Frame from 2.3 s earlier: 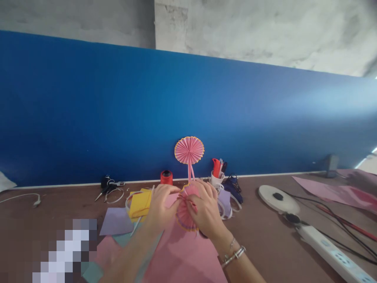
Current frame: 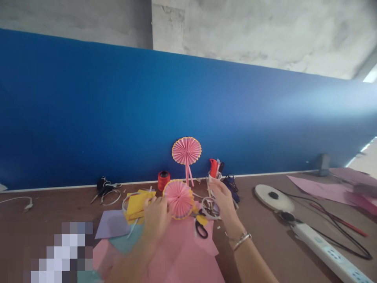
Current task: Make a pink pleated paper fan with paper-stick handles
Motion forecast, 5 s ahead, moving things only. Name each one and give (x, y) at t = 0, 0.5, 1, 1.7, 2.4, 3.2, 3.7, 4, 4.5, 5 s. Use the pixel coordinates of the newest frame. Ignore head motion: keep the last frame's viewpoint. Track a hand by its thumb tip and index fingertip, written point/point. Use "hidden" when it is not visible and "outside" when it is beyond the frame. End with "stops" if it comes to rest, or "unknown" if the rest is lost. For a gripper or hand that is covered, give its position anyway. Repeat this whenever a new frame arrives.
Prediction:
pink pleated paper fan without handles: (178, 199) (179, 211) (181, 216) (181, 216) (181, 216) (181, 216) (181, 216) (181, 216) (176, 213) (175, 206)
thin white tape roll: (210, 208) (206, 206) (189, 191) (189, 190) (186, 195) (192, 189) (210, 197) (197, 196) (219, 211) (219, 211)
short white strip of double-sided tape: hidden hidden hidden hidden hidden hidden (164, 180) (168, 195) (167, 197) (173, 195)
left hand: (166, 205)/(169, 209) (173, 218)/(174, 220) (182, 205)/(185, 189) (180, 203)/(185, 193) (172, 195)/(171, 197) (171, 195)/(172, 198) (154, 186)/(153, 188) (171, 197)/(171, 199) (161, 203)/(166, 195) (165, 223)/(171, 226)
right hand: (210, 183)/(210, 180) (212, 214)/(212, 214) (191, 194)/(191, 198) (185, 200)/(183, 206) (191, 197)/(185, 204) (197, 196)/(186, 195) (212, 190)/(208, 193) (197, 202)/(194, 198) (190, 208)/(187, 198) (181, 227)/(173, 197)

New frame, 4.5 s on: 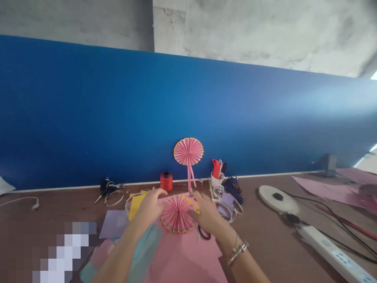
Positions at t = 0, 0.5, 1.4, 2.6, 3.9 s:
pink pleated paper fan without handles: (178, 213) (177, 206) (180, 188) (177, 198) (180, 199)
short white strip of double-sided tape: (169, 197) (175, 195) (215, 172) (195, 180) (182, 198)
left hand: (164, 203)/(168, 196) (168, 223)/(173, 226) (163, 189)/(157, 178) (179, 194)/(176, 185) (183, 197)/(183, 190)
right hand: (192, 209)/(189, 199) (184, 228)/(176, 198) (202, 189)/(213, 173) (183, 206)/(194, 181) (186, 202)/(190, 212)

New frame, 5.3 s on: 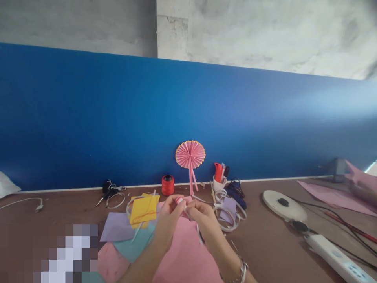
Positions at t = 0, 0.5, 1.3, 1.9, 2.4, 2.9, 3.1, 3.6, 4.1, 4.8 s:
pink pleated paper fan without handles: (181, 202) (180, 204) (180, 204) (182, 206) (185, 207) (182, 206) (183, 204) (180, 207) (186, 212) (185, 204)
short white strip of double-sided tape: (181, 201) hidden hidden (183, 208) (187, 211) (182, 206) (183, 203) (185, 208) (188, 214) (186, 204)
left hand: (184, 201)/(183, 200) (179, 199)/(179, 197) (181, 200)/(182, 201) (182, 199)/(183, 199) (186, 202)/(187, 202) (178, 195)/(180, 196) (177, 195)/(179, 195) (189, 208)/(185, 208) (190, 212)/(191, 217) (183, 205)/(180, 201)
right hand: (187, 209)/(192, 217) (182, 206)/(182, 217) (185, 213)/(183, 211) (189, 217)/(189, 196) (190, 218)/(190, 198) (186, 213)/(186, 201) (187, 208)/(188, 197) (190, 213)/(189, 195) (193, 214)/(197, 215) (193, 204)/(197, 212)

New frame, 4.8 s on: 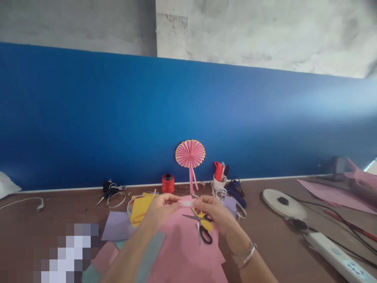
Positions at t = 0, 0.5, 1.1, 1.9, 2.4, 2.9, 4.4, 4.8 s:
pink pleated paper fan without handles: (186, 203) (186, 199) (184, 201) (184, 203) (184, 208) stops
left hand: (184, 204)/(180, 200) (180, 199)/(179, 193) (183, 203)/(182, 201) (185, 205)/(186, 202) (184, 208)/(187, 212) (184, 211)/(188, 216) (183, 209)/(187, 212) (183, 211)/(186, 215)
right hand: (194, 202)/(197, 211) (197, 198)/(193, 203) (190, 202)/(188, 205) (188, 204)/(186, 208) (189, 209)/(186, 214) (189, 211)/(187, 220) (191, 210)/(189, 215) (189, 210)/(188, 219)

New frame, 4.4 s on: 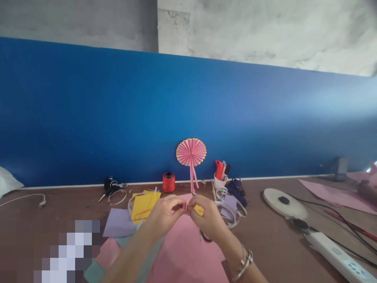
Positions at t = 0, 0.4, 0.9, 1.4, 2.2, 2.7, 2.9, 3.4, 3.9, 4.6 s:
pink pleated paper fan without handles: (185, 206) (185, 209) (186, 210) (184, 208) (166, 200) (167, 202) (165, 203) (158, 207) stops
left hand: (184, 207)/(187, 210) (184, 209)/(187, 213) (183, 211)/(184, 216) (183, 207)/(186, 210) (155, 202)/(160, 201) (163, 201)/(171, 192) (167, 190)/(173, 184) (159, 175)/(163, 168) (159, 167)/(161, 161) (141, 161)/(143, 155)
right hand: (192, 209)/(190, 213) (190, 209)/(188, 217) (191, 213)/(186, 218) (195, 207)/(194, 214) (216, 205)/(215, 207) (209, 197)/(206, 192) (189, 218)/(185, 213) outside outside/(116, 275) (159, 225)/(153, 230)

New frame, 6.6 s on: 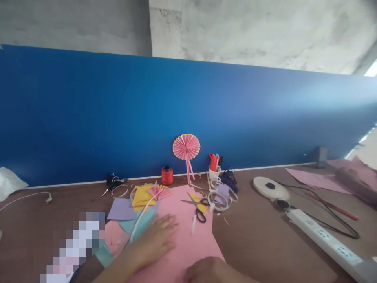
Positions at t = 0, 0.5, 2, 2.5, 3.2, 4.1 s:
pink paper sheet: (183, 232) (181, 232) (177, 210) (176, 217) (179, 216) (183, 209)
black-handled scissors: (198, 207) (198, 207) (202, 200) (198, 199) stops
left hand: (172, 247)/(181, 227) (169, 236)/(169, 213) (156, 186)/(157, 190) (150, 237)/(166, 235) (157, 240)/(164, 237) (156, 214)/(155, 222)
right hand: outside outside/(200, 273) (208, 205)/(201, 199) (206, 224)/(191, 211) (203, 230)/(198, 234) (209, 206)/(206, 204)

